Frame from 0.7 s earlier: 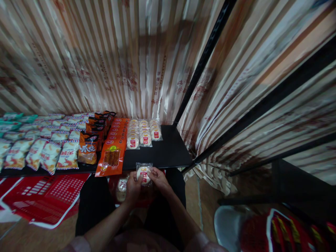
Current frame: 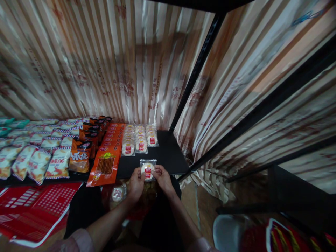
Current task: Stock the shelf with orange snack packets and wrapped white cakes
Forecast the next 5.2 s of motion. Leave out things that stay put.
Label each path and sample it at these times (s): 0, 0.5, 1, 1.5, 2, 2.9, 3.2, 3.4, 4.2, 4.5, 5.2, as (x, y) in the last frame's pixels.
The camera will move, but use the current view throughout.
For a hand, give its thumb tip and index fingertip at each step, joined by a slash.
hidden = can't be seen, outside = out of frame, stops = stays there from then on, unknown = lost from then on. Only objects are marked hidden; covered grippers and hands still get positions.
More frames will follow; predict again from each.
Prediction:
wrapped white cake with red label: (148, 170) (153, 164) (154, 161) (155, 157) (157, 153) (155, 147) (155, 145) stops
left hand: (144, 172)/(144, 171) (147, 167)/(149, 165) (148, 164)/(150, 161) (149, 161)/(151, 158) (151, 159)/(152, 154) (154, 155)/(155, 149) (154, 153)/(155, 147) (154, 153)/(155, 147) (153, 153)/(154, 147) (154, 154)/(154, 148) (154, 155)/(155, 150)
right hand: (151, 172)/(153, 169) (158, 164)/(158, 163) (159, 161)/(160, 159) (160, 157)/(160, 156) (161, 154)/(161, 153) (161, 147)/(160, 146) (160, 146)/(160, 144) stops

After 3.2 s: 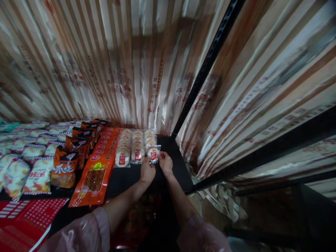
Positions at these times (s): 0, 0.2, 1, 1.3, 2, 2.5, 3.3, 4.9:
left hand: (151, 165)/(152, 158) (151, 165)/(153, 157) (151, 165)/(152, 158) (151, 166)/(152, 158) (151, 168)/(153, 161) (148, 174)/(151, 167) (125, 214)/(130, 206) unknown
right hand: (159, 156)/(159, 154) (159, 155)/(158, 153) (157, 154)/(157, 152) (157, 154)/(157, 152) (158, 154)/(159, 152) (157, 164)/(156, 160) (129, 203)/(123, 202) unknown

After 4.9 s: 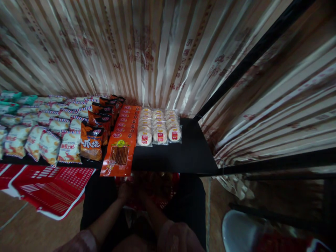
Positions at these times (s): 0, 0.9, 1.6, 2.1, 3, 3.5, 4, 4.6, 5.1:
wrapped white cake with red label: hidden hidden hidden (143, 189) (151, 195) (155, 197) (156, 183) (161, 173) (171, 164)

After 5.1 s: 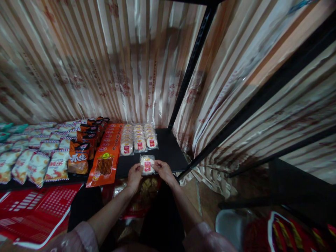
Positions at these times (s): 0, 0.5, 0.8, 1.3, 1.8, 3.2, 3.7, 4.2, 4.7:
wrapped white cake with red label: (148, 165) (152, 158) (154, 154) (155, 150) (154, 147) stops
left hand: (143, 166)/(144, 166) (148, 161)/(149, 160) (150, 159)/(151, 155) (150, 156)/(150, 151) (150, 154)/(151, 149) (150, 153)/(150, 148) (150, 155)/(151, 149) (150, 156)/(152, 151) (147, 165)/(151, 160)
right hand: (151, 165)/(151, 165) (158, 159)/(157, 157) (159, 155)/(158, 153) (160, 151)/(159, 148) (159, 147)/(159, 146) (158, 146)/(158, 144) (159, 146)/(158, 144) (163, 148)/(162, 144) (155, 157)/(152, 155)

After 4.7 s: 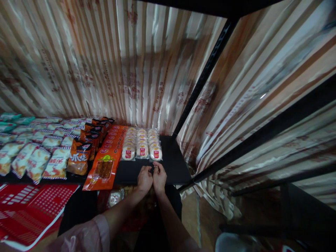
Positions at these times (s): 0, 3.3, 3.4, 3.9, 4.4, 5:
wrapped white cake with red label: hidden hidden hidden (125, 206) (128, 204) (132, 204)
left hand: (148, 174)/(152, 169) (116, 209)/(119, 210) unknown
right hand: (157, 166)/(154, 164) (123, 209)/(122, 206) (123, 211)/(123, 208) (126, 208)/(126, 203) (130, 205)/(131, 198) (138, 206)/(135, 201)

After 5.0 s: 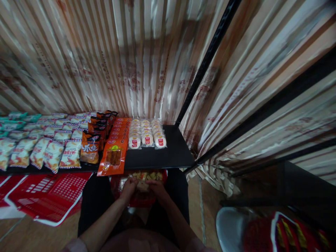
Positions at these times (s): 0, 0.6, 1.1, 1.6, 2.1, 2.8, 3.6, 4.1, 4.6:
wrapped white cake with red label: (142, 185) (144, 180) (146, 179) (147, 177) (149, 174) (158, 164) (165, 157) (165, 154) (164, 150)
left hand: (137, 181)/(135, 182) (140, 177)/(138, 178) (142, 178)/(139, 177) (143, 177)/(140, 179) (144, 176)/(142, 179) (152, 165)/(151, 168) (161, 161)/(159, 163) (162, 159)/(160, 159) unknown

